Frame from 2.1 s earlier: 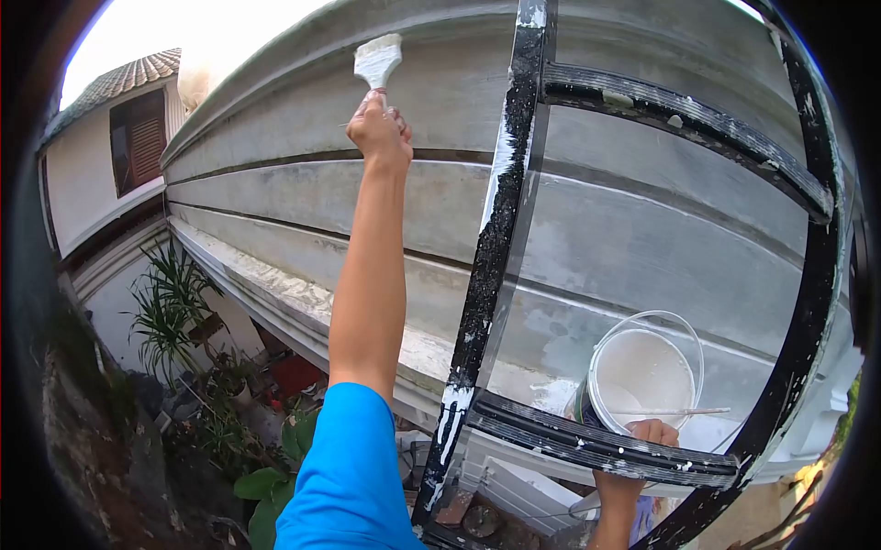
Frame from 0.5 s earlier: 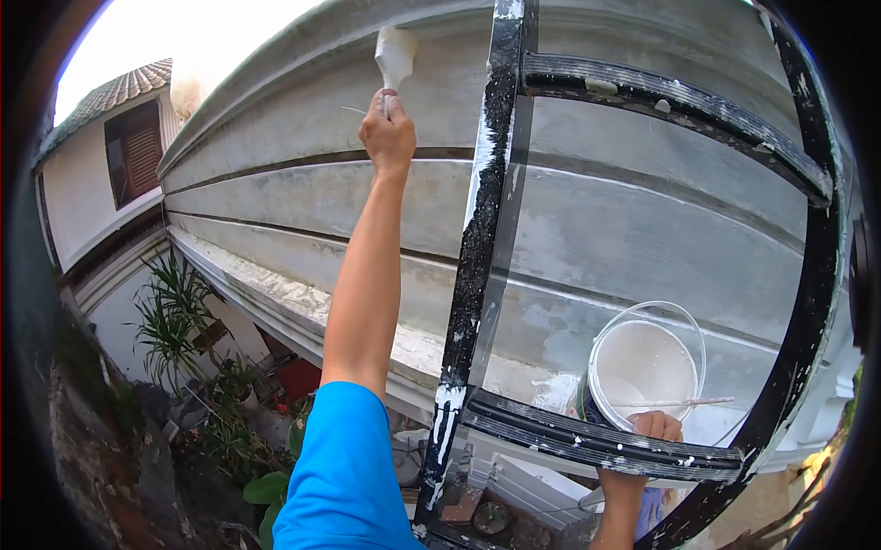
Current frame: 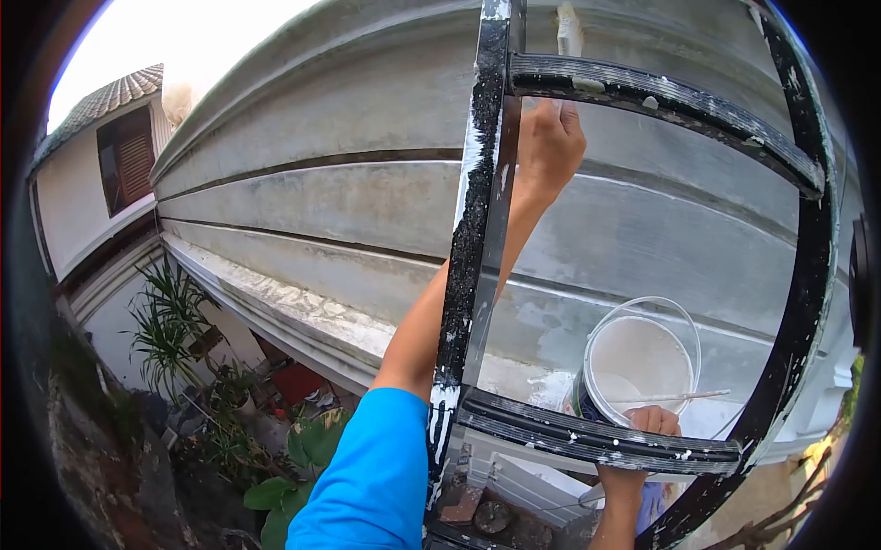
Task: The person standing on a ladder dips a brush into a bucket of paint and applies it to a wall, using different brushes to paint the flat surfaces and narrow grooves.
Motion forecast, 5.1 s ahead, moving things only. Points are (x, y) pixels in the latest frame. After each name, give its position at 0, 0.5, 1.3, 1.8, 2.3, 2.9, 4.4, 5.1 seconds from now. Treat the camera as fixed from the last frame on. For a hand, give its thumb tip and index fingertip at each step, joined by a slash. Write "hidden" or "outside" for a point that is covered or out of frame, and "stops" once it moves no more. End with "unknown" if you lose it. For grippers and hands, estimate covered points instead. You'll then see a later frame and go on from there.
wide white paintbrush: (569, 47) (356, 87) (522, 35) (429, 53) (410, 66) (635, 341) (652, 356) (641, 343)
left hand: (557, 98)/(551, 104) (362, 107)/(363, 106) (470, 85)/(469, 81) (426, 81)/(426, 78) (393, 103)/(388, 93) (600, 340)/(618, 331) (635, 334)/(634, 351) (609, 331)/(608, 342)

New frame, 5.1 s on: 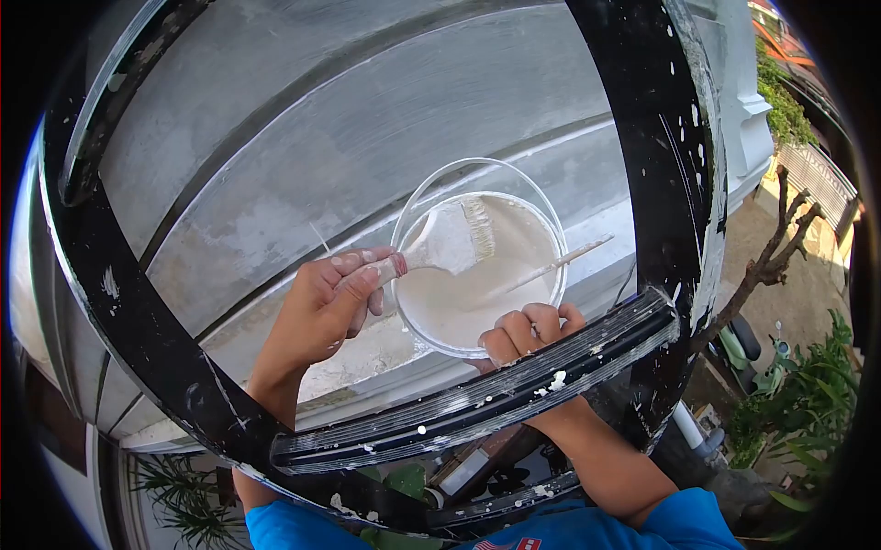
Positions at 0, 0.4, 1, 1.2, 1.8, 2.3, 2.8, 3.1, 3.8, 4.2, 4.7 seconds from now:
wide white paintbrush: (432, 247) (404, 253) (429, 272) (440, 248) (71, 315) hidden hidden hidden hidden hidden hidden
left hand: (372, 272)/(393, 275) (365, 291)/(374, 267) (371, 275)/(390, 272) (365, 268)/(393, 260) (86, 367)/(82, 346) (32, 233)/(41, 229) unknown

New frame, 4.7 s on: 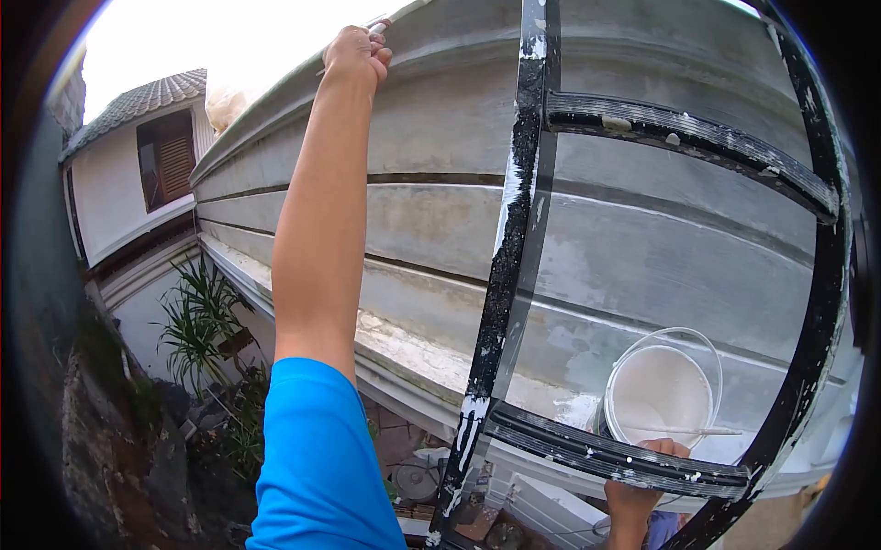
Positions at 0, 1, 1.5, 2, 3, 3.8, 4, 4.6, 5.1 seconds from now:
wide white paintbrush: (391, 19) (375, 24) (378, 25) (411, 4) (348, 35) (386, 46) (363, 61) (356, 70) (492, 38)
left hand: (360, 35)/(375, 30) (347, 41)/(359, 33) (336, 42)/(342, 42) outside (321, 47)/(321, 58) (381, 64)/(380, 67) (365, 68)/(357, 74) (356, 71)/(352, 80) (454, 53)/(459, 64)

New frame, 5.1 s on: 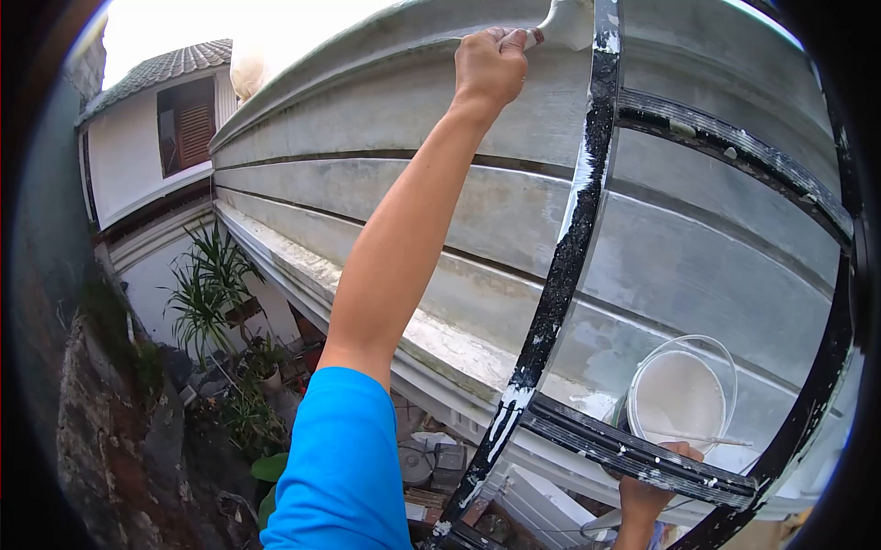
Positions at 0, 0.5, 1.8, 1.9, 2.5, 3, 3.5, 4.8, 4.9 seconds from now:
wide white paintbrush: (556, 26) (428, 36) (483, 9) (453, 8) (576, 30) (459, 28) (375, 88) (413, 69) (447, 68)
left hand: (517, 35)/(519, 46) (412, 53)/(416, 60) (473, 26)/(460, 28) (461, 27)/(445, 32) (548, 43)/(545, 43) (450, 44)/(443, 49) (375, 100)/(373, 110) (420, 86)/(414, 98) (452, 89)/(445, 97)

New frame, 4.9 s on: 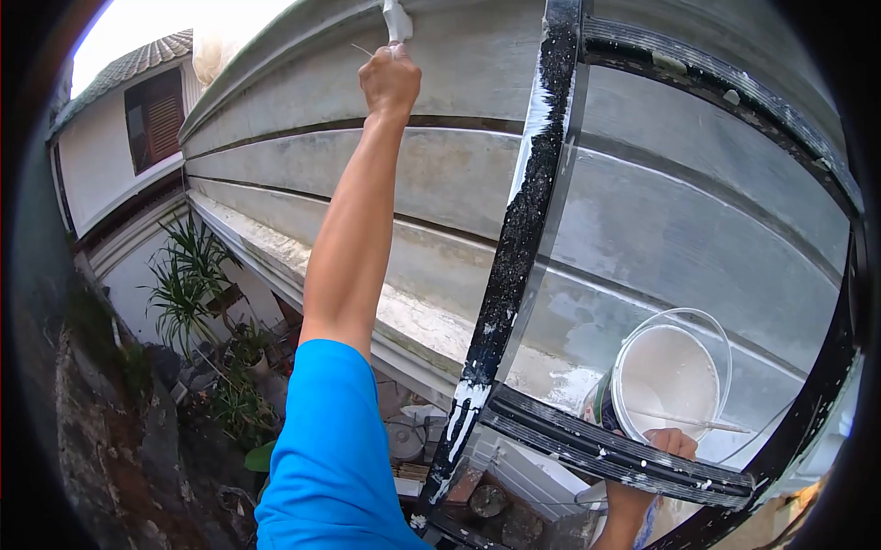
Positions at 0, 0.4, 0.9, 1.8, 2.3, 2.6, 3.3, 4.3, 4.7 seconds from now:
wide white paintbrush: (396, 26) (347, 44) (333, 40) (400, 26) (442, 23) (363, 56) (640, 32) (654, 37) (440, 29)
left hand: (402, 47)/(396, 57) (353, 53)/(362, 69) (333, 54)/(347, 57) (395, 46)/(407, 58) (430, 44)/(446, 55) (368, 68)/(389, 79) (589, 73)/(591, 84) (613, 80)/(598, 81) (428, 53)/(442, 67)

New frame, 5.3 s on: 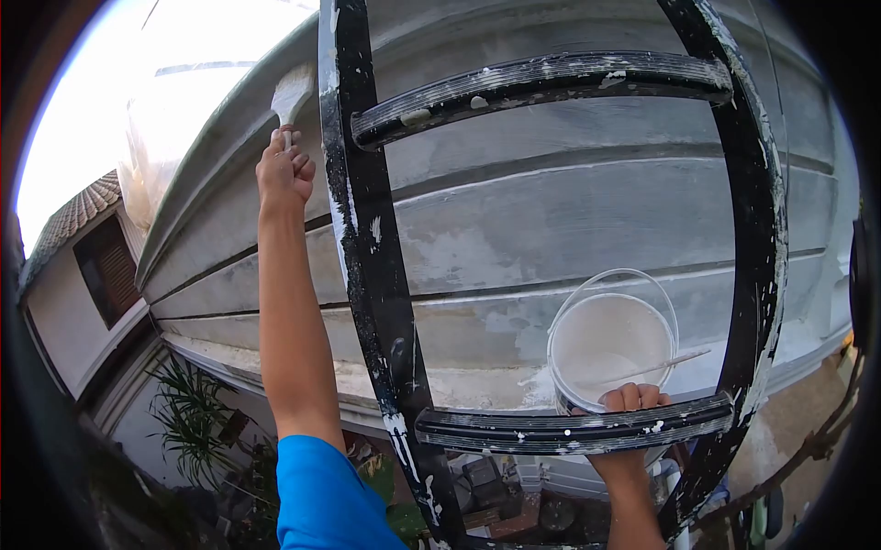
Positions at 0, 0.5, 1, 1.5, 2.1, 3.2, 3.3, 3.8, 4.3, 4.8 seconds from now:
wide white paintbrush: (289, 106) (407, 33) (283, 105) (400, 37) (308, 116) (388, 76) (475, 53) (302, 128) (334, 266) hidden
left hand: (274, 127)/(293, 127) (355, 71)/(375, 77) (277, 132)/(294, 131) (355, 72)/(372, 76) (301, 146)/(319, 151) (390, 120)/(387, 125) (456, 120)/(451, 123) (292, 163)/(302, 166) (341, 319)/(357, 323) (410, 462)/(413, 448)

